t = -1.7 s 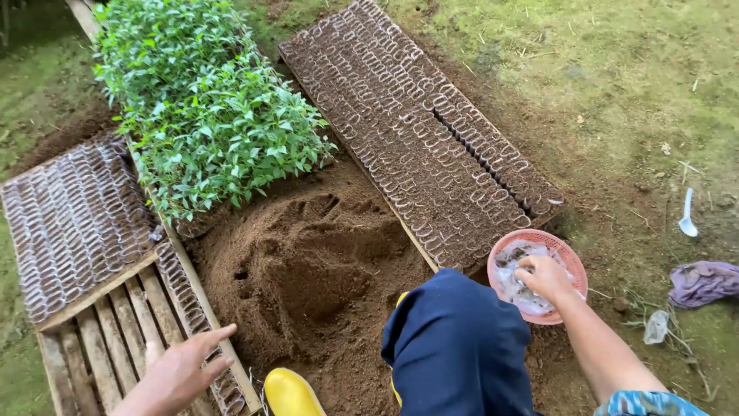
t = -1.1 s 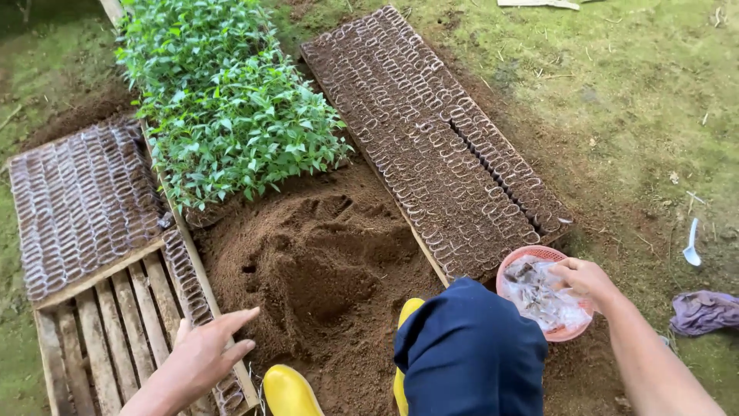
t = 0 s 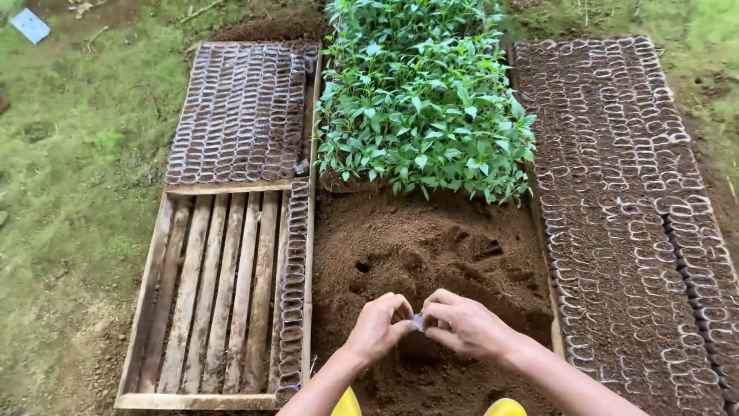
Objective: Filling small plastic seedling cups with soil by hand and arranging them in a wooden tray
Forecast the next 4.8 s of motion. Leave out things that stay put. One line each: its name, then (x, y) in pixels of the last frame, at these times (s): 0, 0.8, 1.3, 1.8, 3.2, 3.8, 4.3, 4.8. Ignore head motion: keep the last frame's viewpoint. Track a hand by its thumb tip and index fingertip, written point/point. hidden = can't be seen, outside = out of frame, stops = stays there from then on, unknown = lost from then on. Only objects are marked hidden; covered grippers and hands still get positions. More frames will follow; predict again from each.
small clear plastic seedling cup: (418, 322) (419, 325) (423, 341) (410, 322) (420, 271) stops
left hand: (418, 326)/(411, 322) (419, 334)/(420, 316) (425, 355)/(414, 348) (402, 325)/(403, 324) (420, 279)/(420, 284) (412, 279)/(415, 283) (413, 281)/(420, 279) (415, 285)/(419, 288)
right hand: (426, 335)/(423, 331) (430, 327)/(430, 323) (428, 338)/(427, 328) (418, 326)/(410, 319) (452, 240)/(434, 251) (456, 243)/(443, 248) (488, 313)/(499, 324) (464, 245)/(443, 254)

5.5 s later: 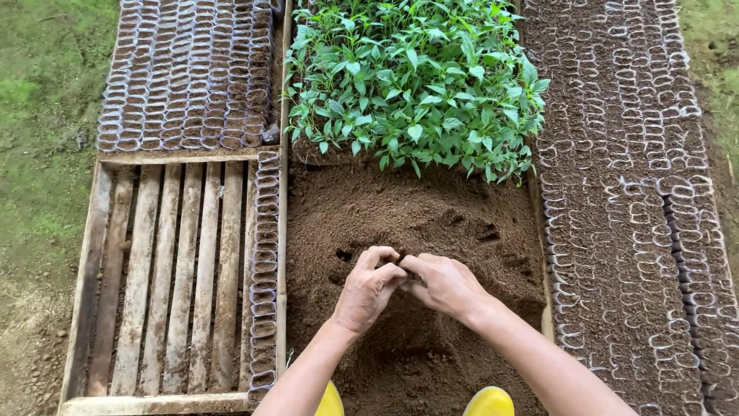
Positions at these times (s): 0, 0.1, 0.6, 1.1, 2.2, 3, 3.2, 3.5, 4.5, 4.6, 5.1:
small clear plastic seedling cup: (403, 275) (404, 276) (400, 282) (393, 277) (398, 273) (408, 284) (419, 287) (419, 291) (416, 289) (422, 279) (423, 283)
left hand: (404, 276)/(402, 278) (403, 275)/(401, 273) (412, 295)/(414, 261) (407, 299)/(409, 259) (409, 289)/(410, 255) (419, 299)/(424, 269) (427, 304)/(434, 275) (431, 304)/(433, 283) (422, 301)/(431, 269) (430, 294)/(426, 255) (429, 300)/(434, 267)
right hand: (407, 286)/(405, 275) (414, 279)/(406, 272) (422, 292)/(404, 273) (467, 282)/(441, 263) outside (484, 253)/(471, 259) (476, 235)/(464, 245) (461, 230)/(443, 243) (437, 296)/(420, 290) (434, 291)/(427, 280) (438, 305)/(435, 293)

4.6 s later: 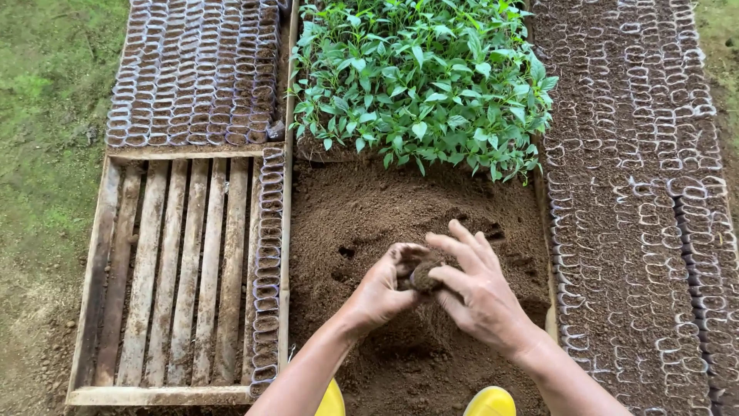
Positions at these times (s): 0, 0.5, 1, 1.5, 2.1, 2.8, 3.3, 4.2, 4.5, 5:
small clear plastic seedling cup: (424, 278) (424, 283) (426, 290) (417, 292) (419, 297) (414, 292) (422, 328) (420, 302) (419, 285) (421, 287)
left hand: (432, 294)/(429, 255) (430, 300)/(437, 267) (430, 311)/(438, 278) (425, 312)/(439, 281) (431, 325)/(441, 294) (428, 308)/(435, 279) (406, 332)/(450, 312) (419, 327)/(442, 293) (418, 313)/(438, 271) (423, 306)/(436, 275)
right hand: (436, 291)/(429, 280) (439, 305)/(437, 292) (440, 308)/(435, 293) (439, 310)/(429, 295) (461, 306)/(417, 289) (427, 310)/(419, 287) (474, 330)/(432, 342) (463, 309)/(423, 305) (513, 291)/(492, 258) (503, 335)/(493, 360)

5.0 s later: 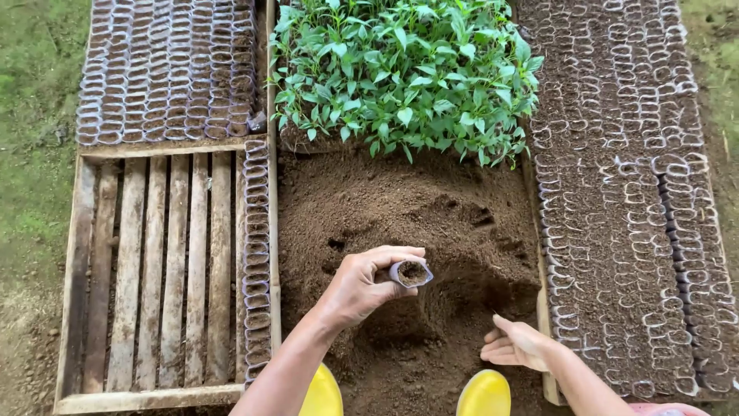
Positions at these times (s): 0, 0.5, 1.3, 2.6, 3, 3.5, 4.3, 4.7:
small clear plastic seedling cup: (411, 274) (412, 276) (422, 284) (414, 281) (409, 281) (414, 293) (407, 293) (404, 303)
left hand: (414, 293)/(426, 261) (424, 293)/(425, 260) (429, 303)/(429, 282) (424, 303)/(431, 271) (423, 305)/(430, 272) (426, 318)/(436, 280) (424, 319)/(429, 289) (426, 321)/(426, 308)
right hand: (495, 315)/(486, 340) (476, 278)/(472, 285) (463, 234)/(441, 249) (474, 276)/(421, 248) (477, 301)/(425, 279) (469, 303)/(413, 287) (454, 307)/(405, 287) (456, 325)/(403, 292)

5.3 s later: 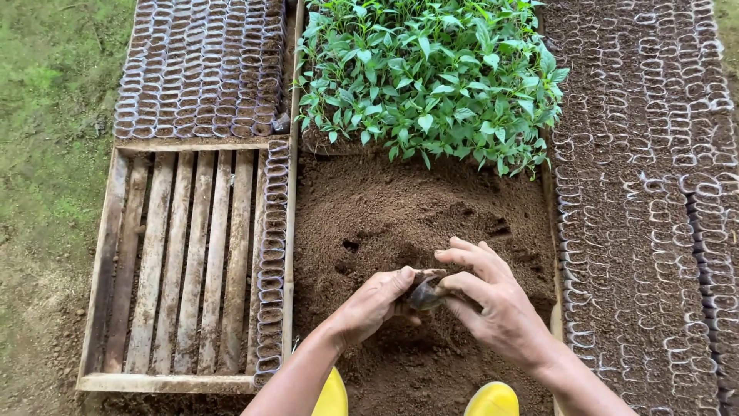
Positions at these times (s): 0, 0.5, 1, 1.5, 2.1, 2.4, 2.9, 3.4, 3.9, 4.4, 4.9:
small clear plastic seedling cup: (425, 295) (427, 311) (412, 281) (417, 285) (426, 298) (418, 298) (417, 302) (410, 303) (411, 310) (407, 292) (359, 261)
left hand: (413, 271)/(442, 286) (419, 329)/(435, 303) (421, 307)/(430, 272) (424, 306)/(436, 273) (432, 323)/(444, 287) (431, 324)/(441, 295) (420, 306)/(435, 298) (423, 331)/(431, 304) (428, 323)/(430, 316) (416, 309)/(427, 285) (357, 269)/(360, 245)
right hand: (444, 304)/(438, 289) (457, 305)/(444, 289) (488, 353)/(492, 349) (468, 315)/(469, 313) (449, 302)/(426, 281) (454, 303)/(417, 291) (465, 310)/(416, 269) (464, 314)/(411, 291) (466, 322)/(412, 298) (478, 302)/(451, 264) (483, 326)/(458, 299)

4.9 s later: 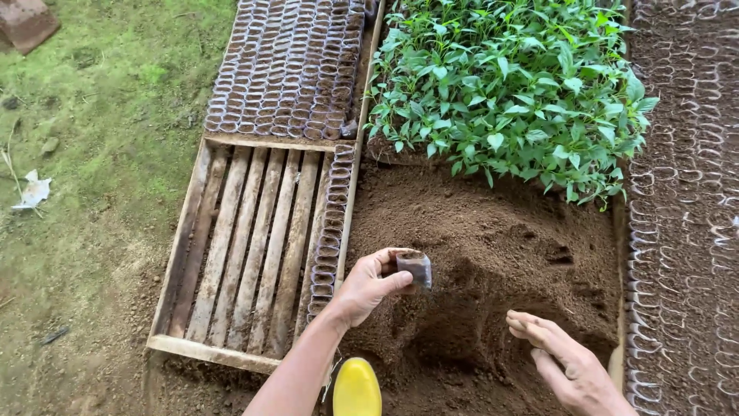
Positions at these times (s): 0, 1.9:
small clear plastic seedling cup: (413, 270) (311, 170)
left hand: (412, 278)/(415, 254) (313, 177)/(305, 166)

